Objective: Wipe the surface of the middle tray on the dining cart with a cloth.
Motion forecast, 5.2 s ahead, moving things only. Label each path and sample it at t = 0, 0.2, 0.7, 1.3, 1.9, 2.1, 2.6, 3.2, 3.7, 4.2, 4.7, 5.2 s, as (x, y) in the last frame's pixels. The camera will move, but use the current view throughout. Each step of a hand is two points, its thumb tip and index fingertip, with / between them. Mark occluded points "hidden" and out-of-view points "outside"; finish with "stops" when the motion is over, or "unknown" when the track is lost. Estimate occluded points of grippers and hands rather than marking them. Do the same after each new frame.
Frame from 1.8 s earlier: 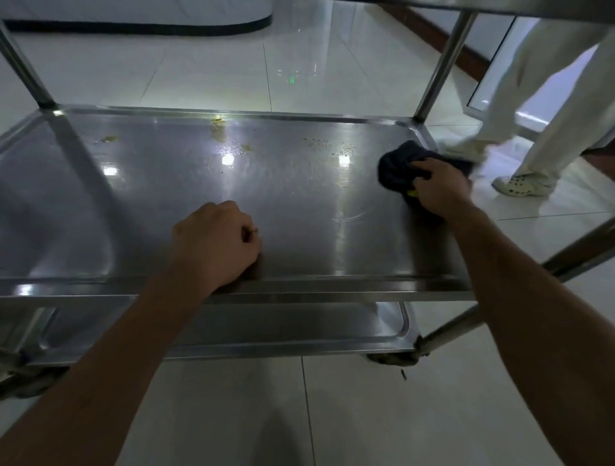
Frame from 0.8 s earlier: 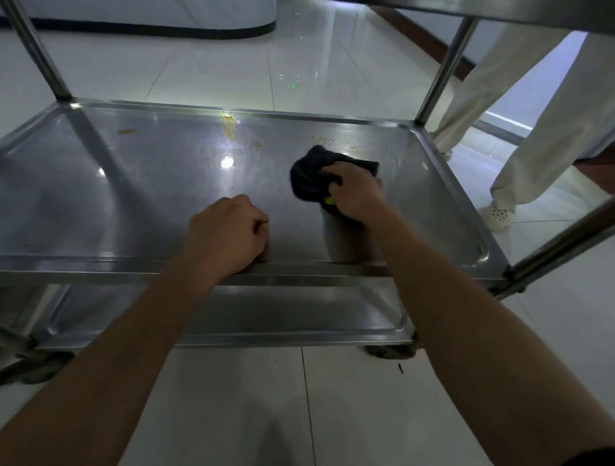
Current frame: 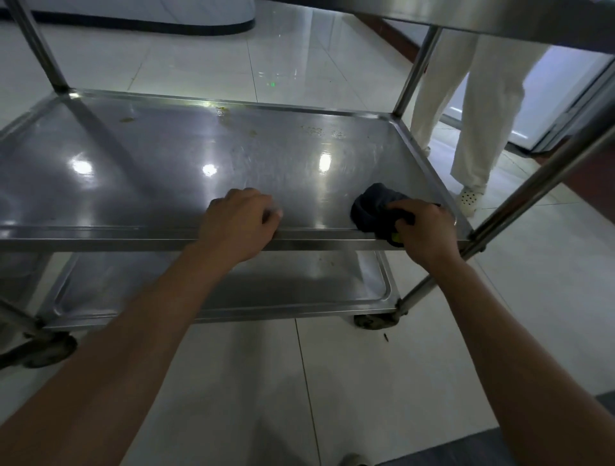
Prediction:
dark cleaning cloth: (382, 213) (359, 217) (306, 225) (205, 308) (196, 291) (184, 289) (178, 307) (226, 227) outside hidden outside outside
left hand: (277, 207)/(262, 225) (268, 214)/(256, 223) (226, 243)/(226, 222) (145, 306)/(148, 289) (110, 314)/(114, 300) (111, 310)/(114, 296) (125, 297)/(134, 281) (144, 228)/(157, 204) outside unknown
right hand: (403, 221)/(389, 204) (385, 222)/(368, 204) (337, 224)/(320, 206) (237, 292)/(217, 280) (220, 281)/(202, 272) (210, 281)/(192, 270) (209, 296)/(187, 286) (280, 228)/(257, 197) outside unknown

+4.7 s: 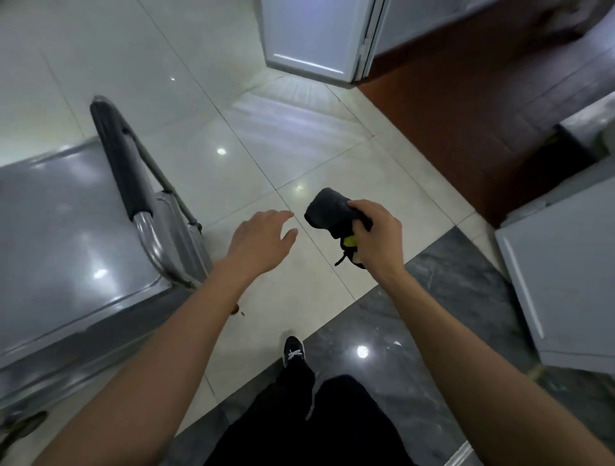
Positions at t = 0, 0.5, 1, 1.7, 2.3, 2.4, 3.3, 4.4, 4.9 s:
dark cleaning cloth: (335, 217) (320, 87) (229, 14) outside outside outside (9, 101) (105, 201) (135, 193)
left hand: (294, 227)/(290, 211) (287, 106)/(279, 97) (208, 44)/(196, 43) outside outside outside (54, 90)/(61, 106) (133, 189)/(136, 198) (145, 186)/(152, 191)
right hand: (362, 225)/(349, 205) (344, 91)/(330, 76) (249, 8)/(234, 1) outside outside outside outside (94, 200)/(95, 207) (124, 193)/(126, 199)

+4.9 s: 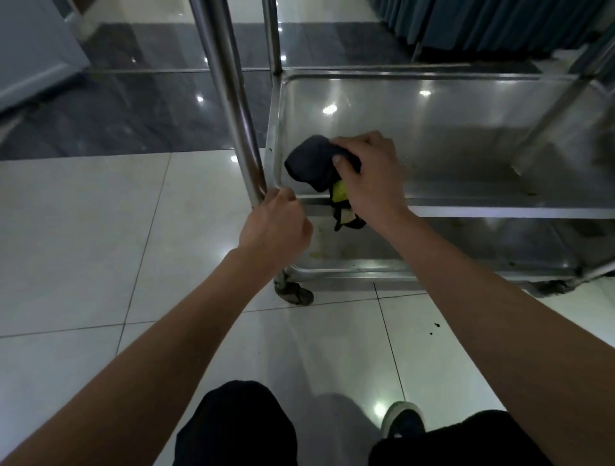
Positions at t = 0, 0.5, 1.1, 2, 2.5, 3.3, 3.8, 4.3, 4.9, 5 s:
dark cleaning cloth: (321, 169) (305, 185) (363, 183) (347, 179) (415, 180) (465, 177) (342, 170) (282, 162) (370, 159) (392, 160)
left hand: (304, 214)/(297, 213) (300, 206)/(298, 209) (312, 205)/(302, 204) (325, 200)/(321, 211) (372, 202)/(366, 208) (334, 194)/(332, 204) (317, 202)/(316, 199) (307, 215)/(310, 189) (329, 190)/(315, 196) (339, 182)/(323, 187)
right hand: (339, 156)/(336, 139) (306, 182)/(295, 169) (370, 186)/(359, 182) (347, 189)/(335, 180) (422, 188)/(415, 173) (473, 180)/(462, 174) (345, 171)/(332, 161) (288, 167)/(271, 155) (376, 160)/(363, 149) (399, 163)/(387, 151)

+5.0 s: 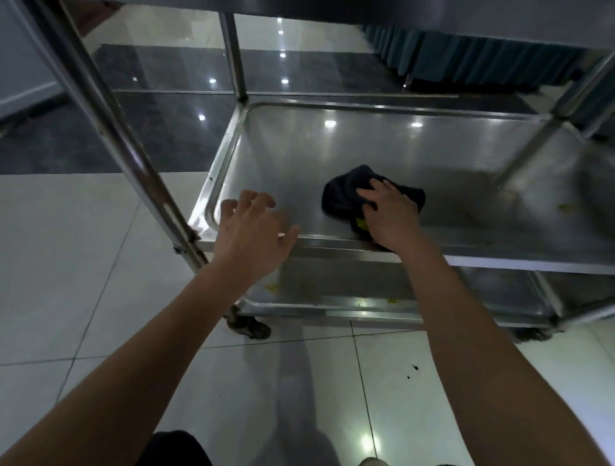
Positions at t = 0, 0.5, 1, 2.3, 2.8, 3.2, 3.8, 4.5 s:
dark cleaning cloth: (361, 198) (437, 204) (328, 184) (236, 173) (373, 182) (453, 194) (352, 167) (257, 161)
left hand: (295, 224)/(282, 226) (313, 225)/(283, 223) (303, 224)/(283, 216) (262, 218)/(255, 216) (309, 206)/(299, 208) (316, 208)/(314, 208) (305, 207)/(293, 207) (288, 207)/(284, 199)
right hand: (367, 202)/(356, 188) (440, 209)/(433, 193) (332, 187)/(321, 176) (248, 175)/(228, 169) (382, 187)/(366, 177) (460, 201)/(446, 187) (359, 170)/(344, 160) (264, 162)/(246, 155)

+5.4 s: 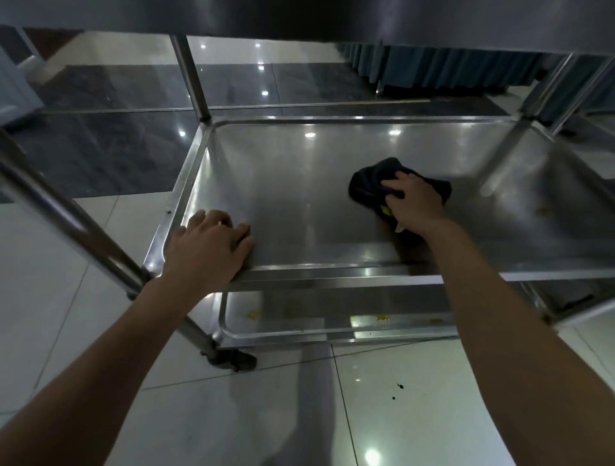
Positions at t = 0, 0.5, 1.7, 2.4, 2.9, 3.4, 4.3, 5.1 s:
dark cleaning cloth: (388, 189) (305, 207) (261, 217) (310, 248) (420, 238) (501, 236) (600, 236) (489, 238)
left hand: (250, 232)/(248, 228) (217, 273)/(217, 273) (220, 276)/(220, 269) (228, 280)/(219, 286) (387, 248)/(384, 228) (428, 256)/(430, 232) (460, 258)/(418, 259) (460, 262)/(423, 235)
right hand: (388, 196)/(380, 181) (303, 213)/(297, 198) (271, 221)/(255, 208) (316, 257)/(308, 239) (431, 257)/(417, 240) (521, 253)/(501, 235) (614, 254)/(588, 234) (511, 253)/(485, 241)

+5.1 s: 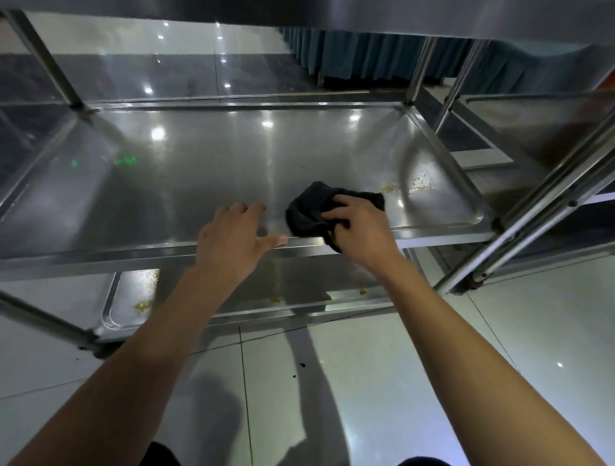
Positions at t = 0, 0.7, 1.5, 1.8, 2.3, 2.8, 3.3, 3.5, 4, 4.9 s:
dark cleaning cloth: (324, 212) (434, 199) (310, 211) (423, 200) (384, 181) (252, 178) (393, 171) (423, 167) (298, 160) (421, 154)
left hand: (286, 235)/(262, 212) (290, 234)/(268, 232) (294, 241)/(267, 204) (286, 225)/(268, 223) (278, 224)/(264, 214) (267, 226)/(261, 219) (281, 209)/(265, 208) (288, 202)/(268, 209) (284, 206)/(268, 202) (288, 204)/(270, 202)
right hand: (341, 225)/(324, 216) (439, 213)/(427, 197) (324, 228)/(304, 218) (434, 214)/(419, 199) (382, 190)/(376, 178) (263, 184)/(245, 173) (398, 179)/(389, 164) (426, 174)/(422, 159) (302, 171)/(287, 155) (428, 160)/(416, 148)

